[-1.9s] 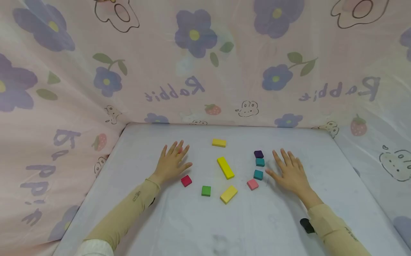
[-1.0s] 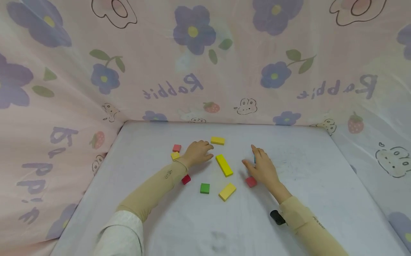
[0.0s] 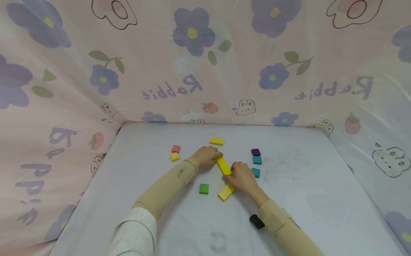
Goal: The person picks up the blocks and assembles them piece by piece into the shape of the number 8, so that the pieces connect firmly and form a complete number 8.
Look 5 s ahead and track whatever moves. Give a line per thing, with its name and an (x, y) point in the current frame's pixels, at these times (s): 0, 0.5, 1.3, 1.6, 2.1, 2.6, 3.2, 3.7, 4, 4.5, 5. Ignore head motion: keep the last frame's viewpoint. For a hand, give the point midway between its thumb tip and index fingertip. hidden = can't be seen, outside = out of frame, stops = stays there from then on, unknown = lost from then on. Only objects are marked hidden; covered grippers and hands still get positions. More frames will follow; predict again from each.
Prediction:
right hand: (230, 175) (230, 177) (231, 177) (233, 174) (236, 168) (236, 162) (241, 159) (261, 159) (264, 161) (263, 161) (257, 159)

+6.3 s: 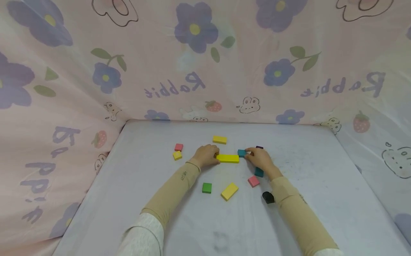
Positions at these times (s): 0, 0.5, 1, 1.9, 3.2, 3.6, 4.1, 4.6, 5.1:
teal square block: (259, 172) (259, 172) (259, 172) (259, 172) (242, 165) stops
left hand: (221, 161) (221, 161) (220, 161) (220, 161) (220, 161) (221, 160) (217, 155) (189, 147) (174, 156)
right hand: (247, 154) (248, 153) (256, 162) (265, 174) (247, 167) stops

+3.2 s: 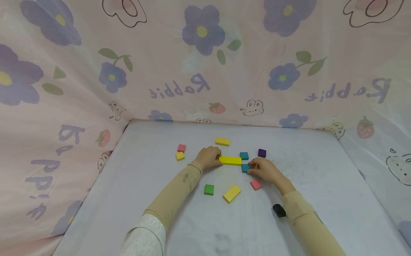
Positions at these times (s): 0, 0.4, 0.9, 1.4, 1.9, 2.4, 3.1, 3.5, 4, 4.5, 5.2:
small yellow square block: (180, 156) (180, 156) (180, 156) (180, 156) (180, 156) (181, 155) (194, 155) (209, 155) (215, 153) stops
left hand: (223, 163) (224, 162) (220, 157) (192, 148) (177, 157) (179, 159) (192, 159) (208, 157) (214, 156) (215, 155) (200, 166)

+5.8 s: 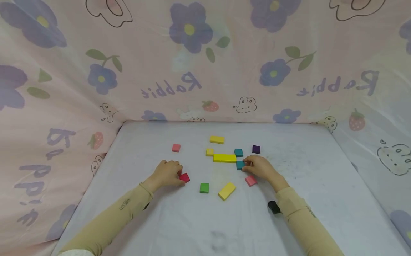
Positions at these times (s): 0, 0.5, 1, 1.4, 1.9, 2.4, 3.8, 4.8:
red square block: (184, 178) (189, 175) (207, 168) (210, 165) stops
left hand: (183, 182) (187, 179) (206, 170) (209, 168) stops

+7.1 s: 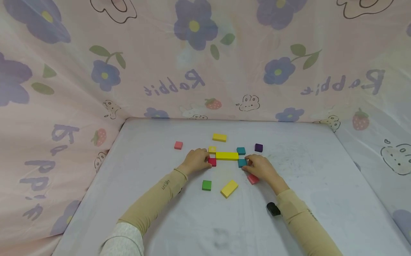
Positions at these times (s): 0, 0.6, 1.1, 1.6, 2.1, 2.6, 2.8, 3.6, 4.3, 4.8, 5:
pink square block: (253, 179) (253, 179) (253, 179) (253, 179) (251, 177) (246, 174) (245, 173) (241, 171) stops
left hand: (211, 165) (212, 164) (212, 165) (212, 165) (212, 165) (212, 164) (212, 165) (212, 164) (211, 164) (212, 166) (211, 174)
right hand: (246, 165) (248, 165) (255, 172) (259, 178) (257, 178) (252, 176) (250, 176) (247, 175) stops

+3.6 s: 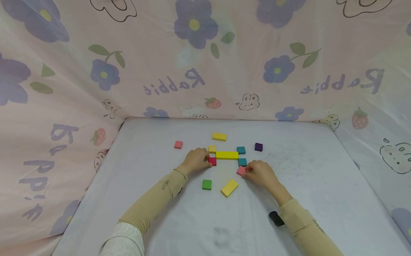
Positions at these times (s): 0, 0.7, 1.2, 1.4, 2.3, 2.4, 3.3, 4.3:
green square block: (207, 184) (207, 184) (207, 184) (207, 184) (207, 184) (207, 184) (215, 172) (215, 170)
left hand: (212, 164) (211, 164) (212, 165) (211, 173) (205, 186) (205, 186) (213, 176) (214, 174)

